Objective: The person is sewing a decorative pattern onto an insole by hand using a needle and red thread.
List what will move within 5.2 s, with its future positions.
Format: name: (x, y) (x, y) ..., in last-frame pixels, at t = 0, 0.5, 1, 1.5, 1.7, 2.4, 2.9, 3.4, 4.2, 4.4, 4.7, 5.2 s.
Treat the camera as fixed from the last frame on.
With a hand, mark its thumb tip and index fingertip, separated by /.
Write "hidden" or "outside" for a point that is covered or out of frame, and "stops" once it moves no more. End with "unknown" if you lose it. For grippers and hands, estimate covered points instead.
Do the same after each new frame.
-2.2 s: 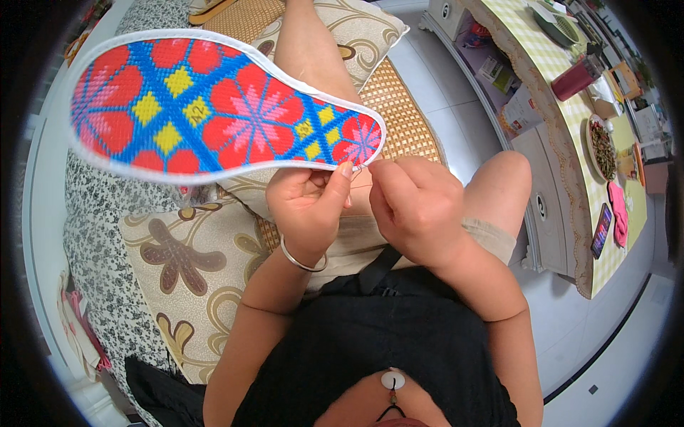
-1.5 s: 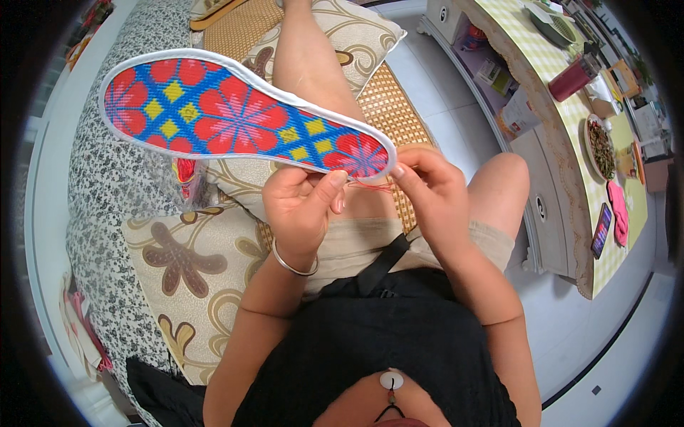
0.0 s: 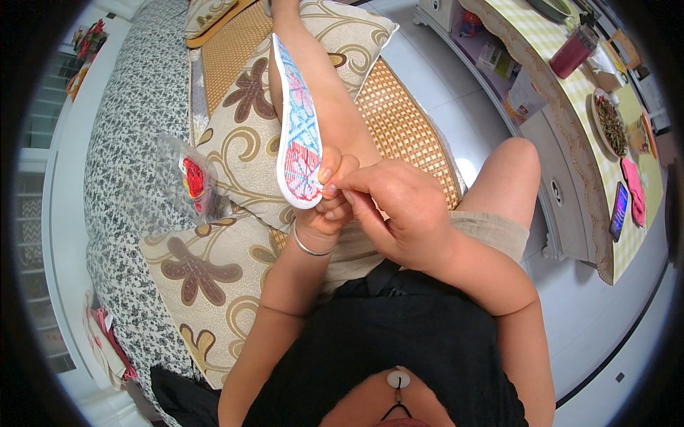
colorful embroidered insole: (299, 112) (300, 109) (306, 107) (326, 95) (327, 92) (330, 117) (321, 113) (326, 116) (305, 106) (312, 99) (177, 125) (230, 120)
needle with red thread: (327, 188) (327, 189) (333, 187) (394, 189) (397, 192) (346, 200) (344, 203) (346, 198) (382, 178) (377, 178) (603, 186) (541, 148)
left hand: (311, 165)/(322, 180) (316, 167)/(322, 182) (319, 163)/(328, 181) (366, 172)/(371, 169) (371, 174)/(375, 173) (326, 172)/(341, 189) (328, 183)/(331, 191) (331, 174)/(340, 188) (365, 178)/(367, 175) (367, 174)/(368, 172) (239, 137)/(242, 142) (304, 144)/(303, 144)
right hand: (352, 192)/(349, 183) (350, 191)/(348, 185) (356, 189)/(351, 182) (393, 176)/(386, 170) (395, 180)/(387, 171) (362, 198)/(367, 197) (363, 199)/(371, 199) (365, 197)/(372, 194) (423, 172)/(427, 157) (398, 199)/(395, 190) (628, 199)/(630, 195) (548, 162)/(551, 147)

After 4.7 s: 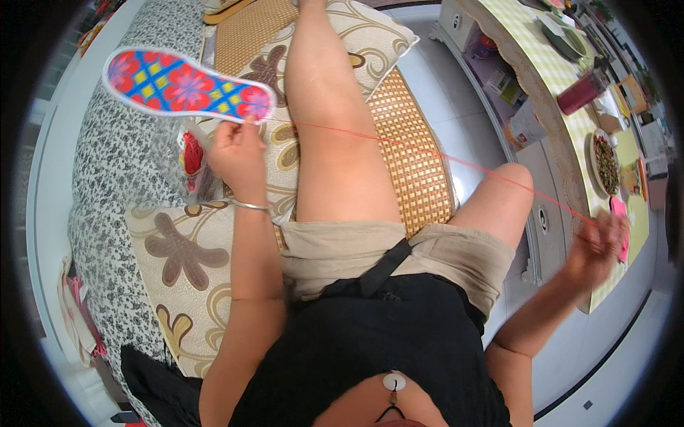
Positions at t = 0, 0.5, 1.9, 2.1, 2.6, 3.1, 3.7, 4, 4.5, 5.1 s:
colorful embroidered insole: (192, 91) (254, 96) (277, 112) (283, 131) (299, 123) (309, 110) (169, 100) (349, 71) (396, 91) (309, 106)
needle with red thread: (593, 222) (545, 180) (384, 176) (382, 178) (383, 177) (398, 207) (589, 260) (538, 199) (411, 194) (353, 188)
left hand: (253, 116)/(255, 122) (324, 135)/(323, 135) (364, 171)/(364, 163) (368, 178)/(367, 170) (371, 175)/(373, 167) (381, 191)/(388, 180) (203, 125)/(206, 121) (354, 152)/(355, 155) (378, 172)/(382, 174) (329, 164)/(339, 177)
right hand: (615, 237)/(617, 234) (549, 193)/(554, 180) (400, 191)/(402, 184) (401, 189)/(397, 180) (395, 186)/(402, 184) (410, 170)/(400, 169) (594, 253)/(595, 259) (556, 191)/(553, 186) (416, 186)/(414, 181) (375, 197)/(373, 189)

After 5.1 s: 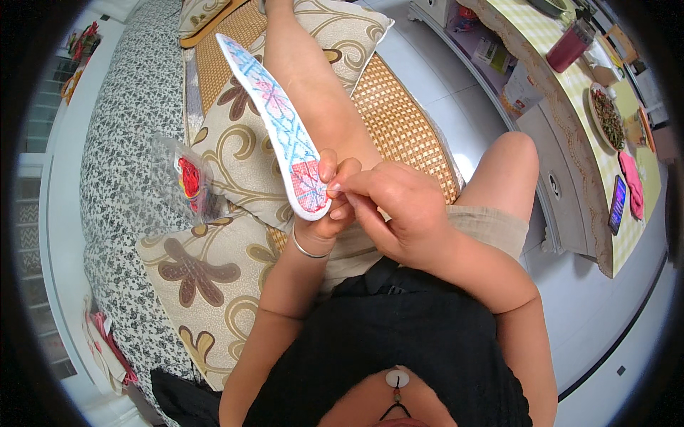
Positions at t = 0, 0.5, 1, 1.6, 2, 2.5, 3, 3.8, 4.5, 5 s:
colorful embroidered insole: (278, 114) (275, 118) (354, 88) (350, 92) (330, 91) (248, 79) (235, 85) (291, 80) (307, 85) (282, 98)
needle with red thread: (331, 188) (328, 192) (398, 196) (391, 196) (380, 175) (543, 161) (583, 160) (367, 169) (365, 176) (381, 194)
left hand: (310, 168)/(322, 179) (313, 176)/(323, 182) (362, 176)/(367, 174) (358, 170)/(366, 169) (357, 166)/(359, 165) (288, 139)/(285, 143) (285, 133)/(284, 134) (341, 161)/(341, 158) (350, 170)/(342, 174) (345, 174)/(343, 164)
right hand: (356, 193)/(351, 185) (352, 193)/(347, 186) (386, 178)/(379, 170) (384, 183)/(377, 173) (402, 163)/(399, 150) (578, 148)/(577, 142) (597, 158)/(598, 149) (385, 177)/(380, 166) (382, 181)/(379, 177) (385, 169)/(378, 166)

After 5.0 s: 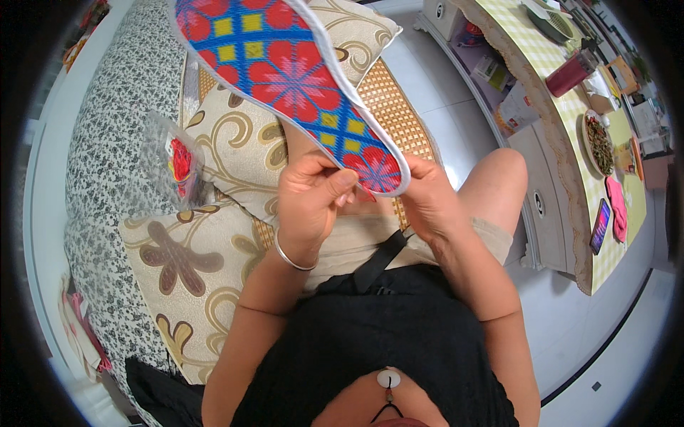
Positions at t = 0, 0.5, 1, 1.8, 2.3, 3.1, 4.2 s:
colorful embroidered insole: (293, 88) (191, 86) (260, 83) (276, 93) (300, 89) (292, 91) (356, 79)
needle with red thread: (379, 193) (551, 159) (473, 149) (318, 180) (337, 180) (336, 178) (399, 193)
left hand: (346, 171)/(345, 160) (216, 139)/(221, 134) (272, 138)/(284, 149) (307, 161)/(307, 173) (315, 154)/(321, 172) (322, 162)/(318, 171) (362, 173)/(364, 173)
right hand: (385, 169)/(379, 166) (573, 166)/(574, 163) (487, 147)/(487, 135) (347, 186)/(345, 175) (356, 181)/(353, 173) (354, 182)/(351, 176) (387, 178)/(380, 164)

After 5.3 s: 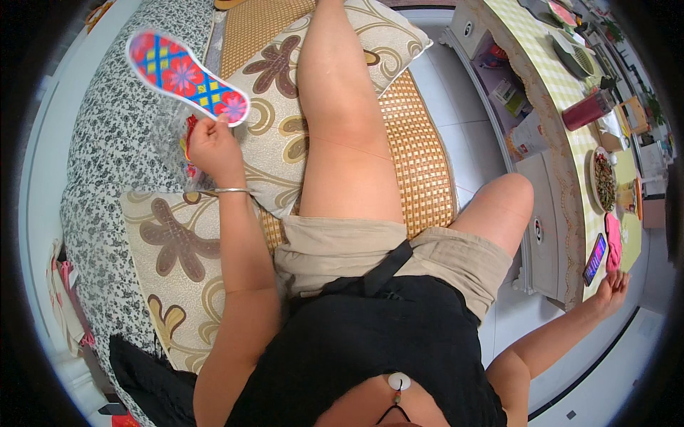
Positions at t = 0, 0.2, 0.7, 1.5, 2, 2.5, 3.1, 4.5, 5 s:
colorful embroidered insole: (186, 78) (279, 53) (339, 84) (347, 86) (348, 87) (352, 87) (344, 93) (263, 79) (321, 92)
needle with red thread: (619, 276) (605, 241) (435, 187) (409, 192) (409, 195) (401, 196) (401, 193) (582, 226) (356, 181)
left hand: (228, 115)/(223, 122) (307, 114)/(306, 117) (348, 147)/(350, 163) (377, 175)/(375, 174) (379, 180)/(376, 179) (382, 183)/(379, 182) (380, 180)/(376, 180) (271, 120)/(275, 125) (343, 162)/(340, 170)
right hand: (629, 275)/(624, 285) (615, 240)/(615, 237) (444, 191)/(443, 186) (417, 202)/(421, 194) (416, 208)/(420, 196) (415, 203)/(417, 196) (409, 206)/(419, 207) (595, 219)/(595, 213) (379, 190)/(384, 180)

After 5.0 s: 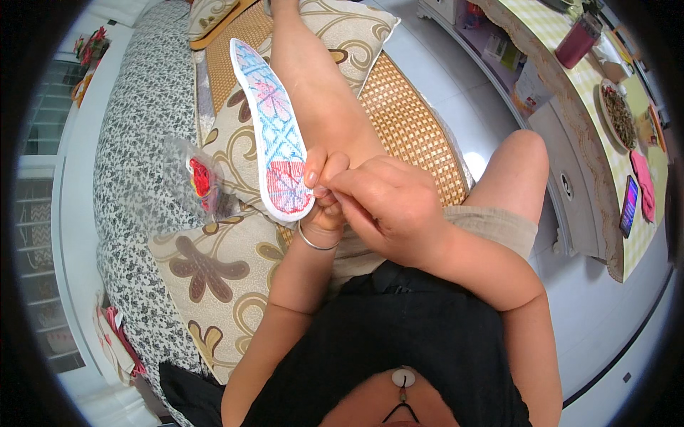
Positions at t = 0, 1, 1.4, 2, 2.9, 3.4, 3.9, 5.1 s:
colorful embroidered insole: (271, 114) (281, 116) (322, 95) (306, 94) (250, 94) (272, 96) (273, 97) (250, 110)
needle with red thread: (314, 190) (320, 192) (391, 187) (379, 176) (568, 142) (360, 175) stops
left hand: (311, 172)/(312, 179) (319, 176)/(324, 186) (357, 165)/(360, 165) (360, 172)/(360, 168) (312, 143)/(312, 147) (335, 165)/(334, 163) (337, 169)/(336, 164) (329, 170)/(326, 158)
right hand: (343, 192)/(339, 182) (347, 195)/(339, 187) (387, 172)/(380, 165) (397, 182)/(392, 168) (571, 137)/(570, 125) (377, 185)/(372, 174) (379, 190)/(373, 177) (394, 173)/(397, 167)

